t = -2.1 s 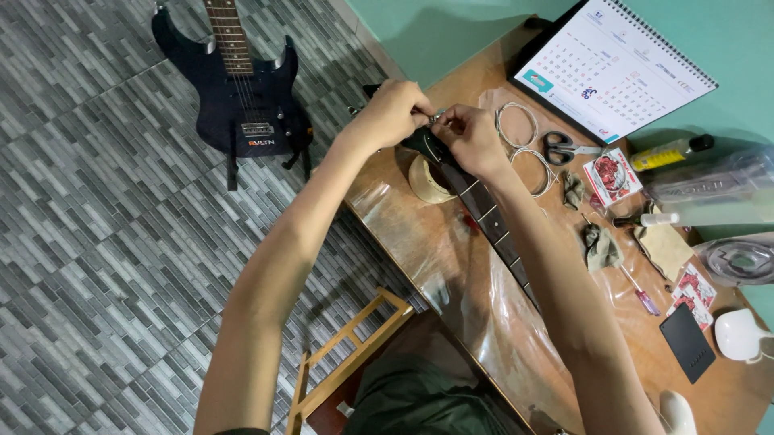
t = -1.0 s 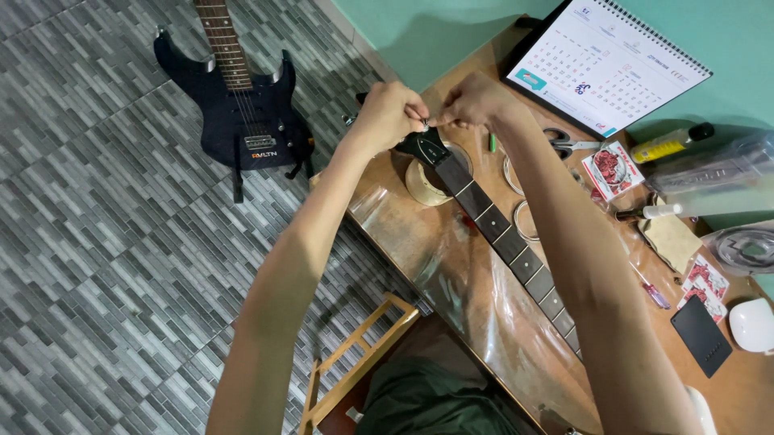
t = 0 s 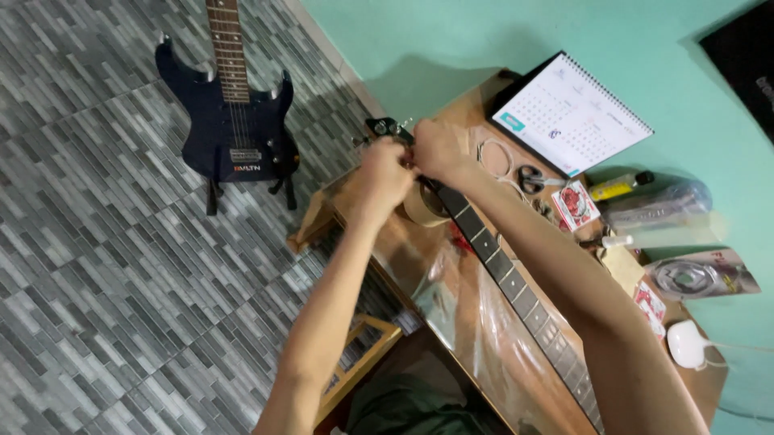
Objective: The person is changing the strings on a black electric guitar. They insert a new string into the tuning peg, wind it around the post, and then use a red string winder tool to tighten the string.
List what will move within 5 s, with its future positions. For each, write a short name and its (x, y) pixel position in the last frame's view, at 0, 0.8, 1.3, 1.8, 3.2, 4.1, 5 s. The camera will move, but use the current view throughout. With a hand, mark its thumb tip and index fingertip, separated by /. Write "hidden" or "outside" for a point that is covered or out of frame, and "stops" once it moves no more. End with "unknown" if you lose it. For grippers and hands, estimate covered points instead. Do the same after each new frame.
metal guitar string: (409, 155) (429, 151) (432, 148) (412, 143) (430, 150) (435, 147) (438, 151)
left hand: (422, 177)/(411, 172) (424, 154)/(430, 148) (429, 152)/(431, 148) (417, 156)/(411, 137) (436, 163)/(432, 151) (430, 157)/(431, 147) (433, 161)/(437, 153)
right hand: (414, 152)/(423, 150) (437, 161)/(437, 158) (430, 145)/(453, 141) (426, 152)/(424, 154) (437, 150)/(443, 151) (439, 142)/(443, 149) (443, 155)/(444, 157)

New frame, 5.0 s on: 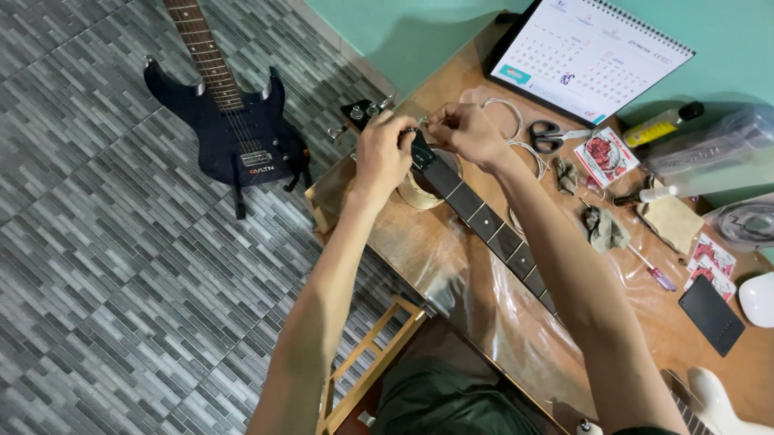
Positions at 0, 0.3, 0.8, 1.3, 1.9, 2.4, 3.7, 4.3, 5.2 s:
red string winder: (460, 222) (467, 212) (480, 196) (502, 168) (445, 110) (441, 105) (427, 105) (438, 114) (426, 101)
right hand: (425, 131)/(428, 132) (463, 145)/(466, 144) (496, 215)/(485, 199) (505, 185)/(509, 175) (443, 119)/(446, 116) (441, 104)/(436, 101) (421, 103)/(414, 99) (449, 134)/(443, 130) (427, 103)/(418, 99)

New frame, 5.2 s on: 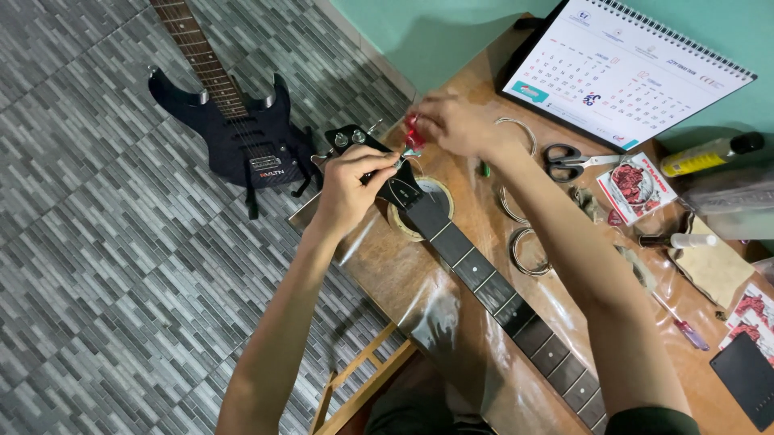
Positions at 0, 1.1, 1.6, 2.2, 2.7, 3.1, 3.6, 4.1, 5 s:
left hand: (399, 168)/(403, 160) (381, 172)/(402, 158) (378, 170)/(402, 159) (379, 171)/(401, 158) (379, 173)/(400, 159) (402, 160)/(402, 161) (400, 164)/(401, 158) (390, 169)/(399, 160) (410, 159)/(400, 162)
right hand: (418, 129)/(409, 124) (430, 141)/(432, 142) (417, 128)/(409, 125) (423, 133)/(418, 122) (424, 148)/(422, 144) (417, 128)/(405, 113) (417, 128)/(413, 122) (415, 131)/(414, 130) (420, 131)/(428, 125)

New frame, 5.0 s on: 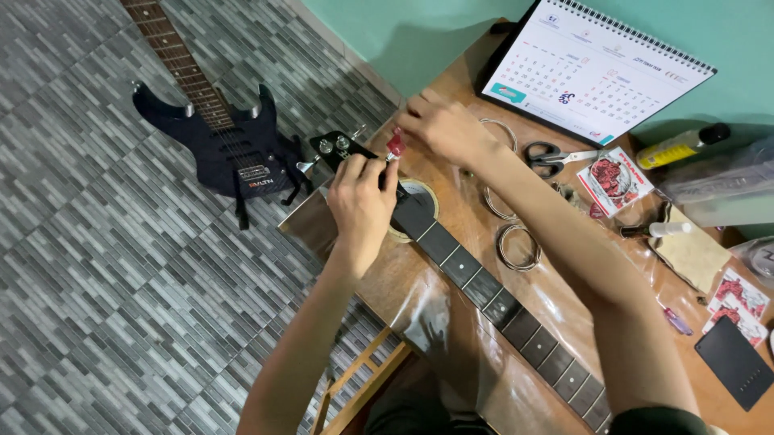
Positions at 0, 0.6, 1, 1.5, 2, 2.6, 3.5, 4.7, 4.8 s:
red string winder: (395, 141) (397, 140) (395, 137) (394, 143) (393, 142) (391, 138) (429, 141) (398, 140) (396, 137)
left hand: (393, 161)/(384, 164) (372, 177)/(385, 166) (381, 168)/(380, 163) (383, 169)/(383, 165) (384, 169)/(382, 165) (381, 165)/(381, 159) (369, 171)/(387, 160) stops
right hand: (403, 134)/(410, 128) (399, 127)/(407, 120) (407, 126)/(405, 124) (404, 130)/(402, 126) (402, 133)/(400, 129) (395, 117)/(396, 112) (437, 144)/(442, 129) (380, 116)/(402, 134) (374, 120)/(395, 137)

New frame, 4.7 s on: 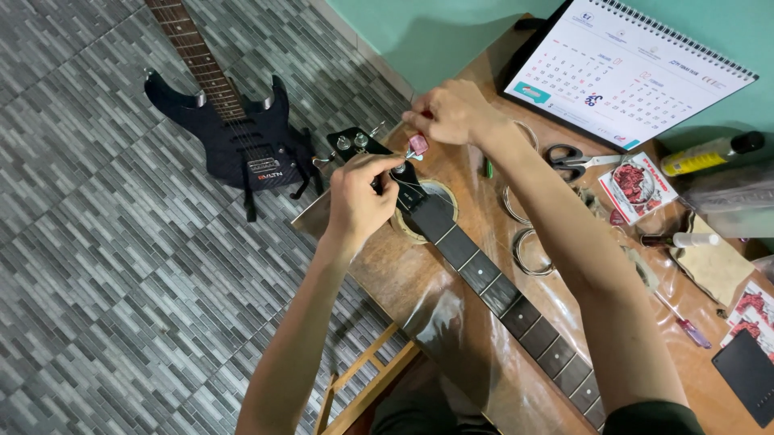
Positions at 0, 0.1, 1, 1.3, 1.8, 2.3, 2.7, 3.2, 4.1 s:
left hand: (385, 172)/(402, 158) (384, 173)/(402, 157) (390, 172)/(406, 162) (392, 169)/(406, 163) (389, 174)/(408, 164) (396, 168)/(407, 160) (402, 171)/(404, 160) (393, 170)/(404, 157) (399, 171)/(400, 157)
right hand: (401, 115)/(423, 134) (394, 119)/(414, 136) (440, 139)/(446, 134) (434, 134)/(423, 129) (429, 140)/(427, 134) (439, 159)/(437, 156) (426, 125)/(430, 120) (419, 119)/(418, 116) (421, 126)/(429, 123)

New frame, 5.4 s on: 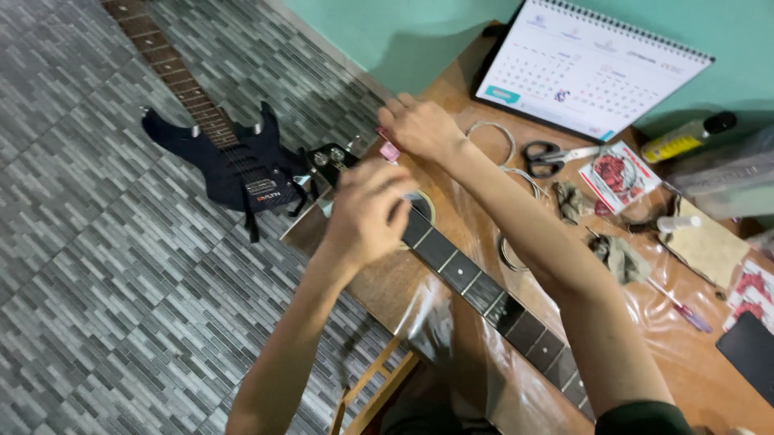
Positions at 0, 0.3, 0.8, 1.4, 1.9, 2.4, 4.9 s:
red string winder: (388, 147) (389, 148) (389, 144) (390, 138) (390, 145) (391, 149) (372, 140)
metal guitar string: (409, 203) (425, 218) (423, 214) (413, 204) (431, 224) (450, 237) hidden
chrome tuning peg: (387, 158) (385, 161) hidden hidden hidden (388, 163) (362, 150)
left hand: (408, 199)/(417, 185) (428, 224)/(429, 227) (406, 194)/(426, 207) (398, 192)/(395, 194) (422, 231)/(428, 227) (447, 237)/(450, 236) (364, 161)/(359, 160)
right hand: (389, 127)/(391, 121) (395, 127)/(400, 126) (400, 126)/(404, 127) (398, 134)/(406, 127) (399, 136)/(403, 128) (400, 134)/(406, 129) (367, 151)/(370, 136)

